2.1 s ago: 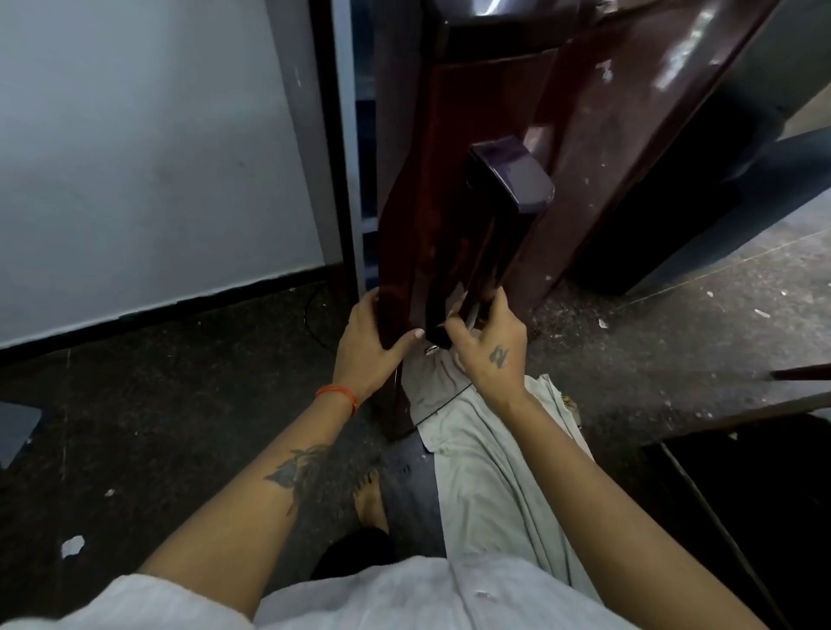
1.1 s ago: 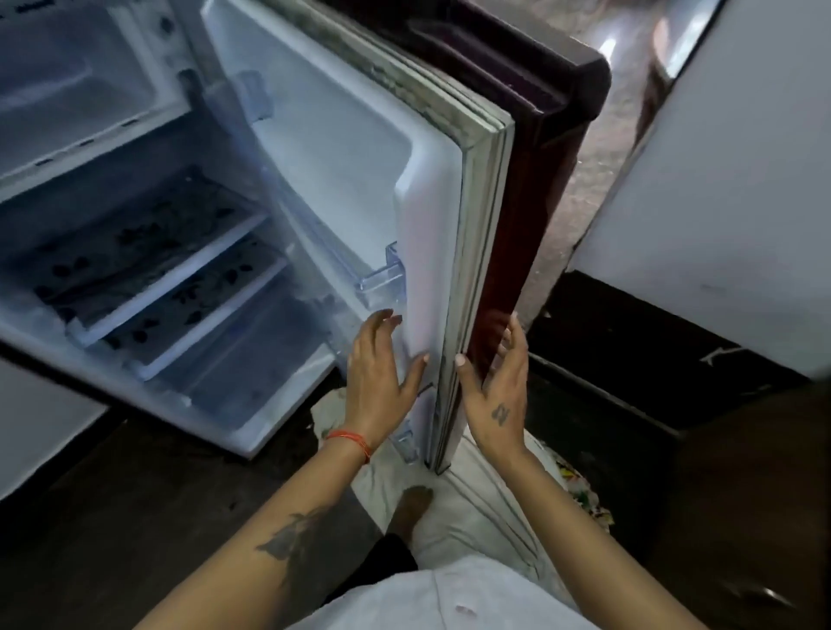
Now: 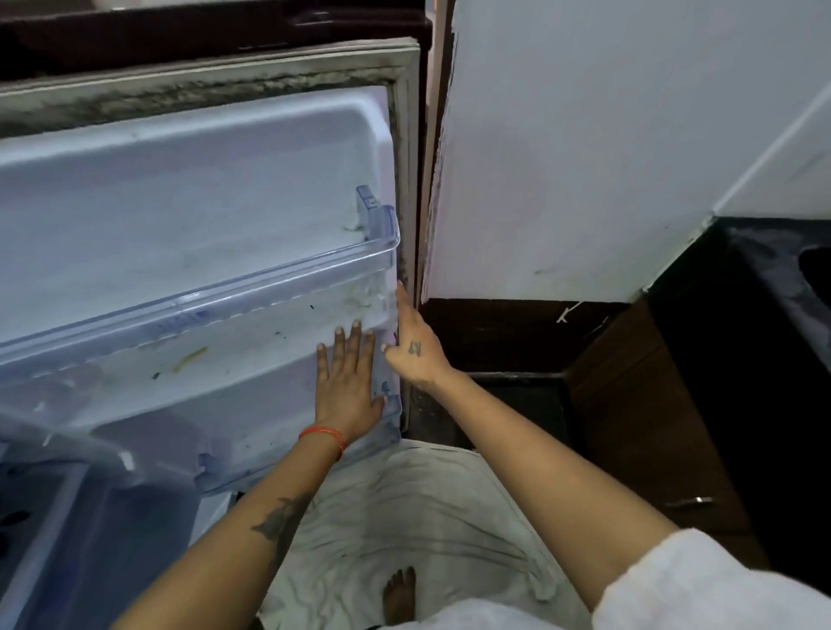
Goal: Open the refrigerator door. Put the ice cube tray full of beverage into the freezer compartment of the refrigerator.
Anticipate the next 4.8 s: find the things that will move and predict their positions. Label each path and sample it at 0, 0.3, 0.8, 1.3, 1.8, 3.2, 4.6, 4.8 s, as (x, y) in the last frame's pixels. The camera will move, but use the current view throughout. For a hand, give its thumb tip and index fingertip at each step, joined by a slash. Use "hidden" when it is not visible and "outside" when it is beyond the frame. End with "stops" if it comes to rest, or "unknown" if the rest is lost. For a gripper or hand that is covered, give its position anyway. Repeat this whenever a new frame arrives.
maroon refrigerator door: (214, 305) (211, 290) (250, 268) stops
white ice cube tray with orange beverage: hidden hidden outside outside outside outside (202, 486) (101, 532)
left hand: (386, 387)/(365, 326) (381, 356)/(361, 299) (545, 457)/(545, 436) outside outside outside outside/(79, 627) outside
right hand: (380, 340)/(394, 283) (380, 321)/(382, 272) (630, 459)/(634, 423) outside outside outside (318, 411)/(306, 393) (233, 423)/(217, 412)

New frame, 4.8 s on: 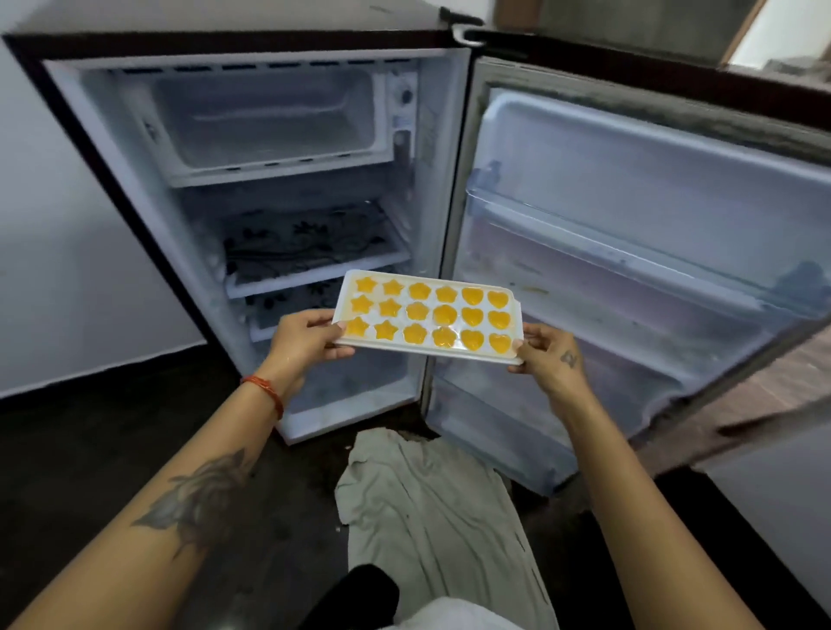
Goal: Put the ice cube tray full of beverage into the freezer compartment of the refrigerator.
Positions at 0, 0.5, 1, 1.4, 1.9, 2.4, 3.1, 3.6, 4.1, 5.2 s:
maroon refrigerator door: (597, 279) (597, 279) (597, 279) (597, 279) (597, 279) (597, 279) (597, 279) (644, 313) (467, 362) (214, 234)
white ice cube tray with orange beverage: (430, 316) (327, 231) (274, 148) (271, 136) (273, 133) (273, 134) (273, 134) (273, 134) (273, 134) hidden
left hand: (345, 326)/(344, 317) (246, 250)/(240, 248) (202, 176)/(200, 174) (207, 162)/(202, 154) (211, 156)/(206, 152) (274, 212)/(257, 191) (552, 340)/(571, 282) (589, 371)/(626, 281) (430, 370)/(453, 321) (145, 297)/(104, 249)
right hand: (516, 343)/(514, 330) (409, 240)/(409, 234) (348, 147)/(348, 142) (341, 140)/(335, 131) (343, 134)/(337, 126) (344, 182)/(348, 160) (661, 297)/(712, 243) (619, 342)/(674, 283) (413, 415)/(407, 369) (126, 297)/(105, 221)

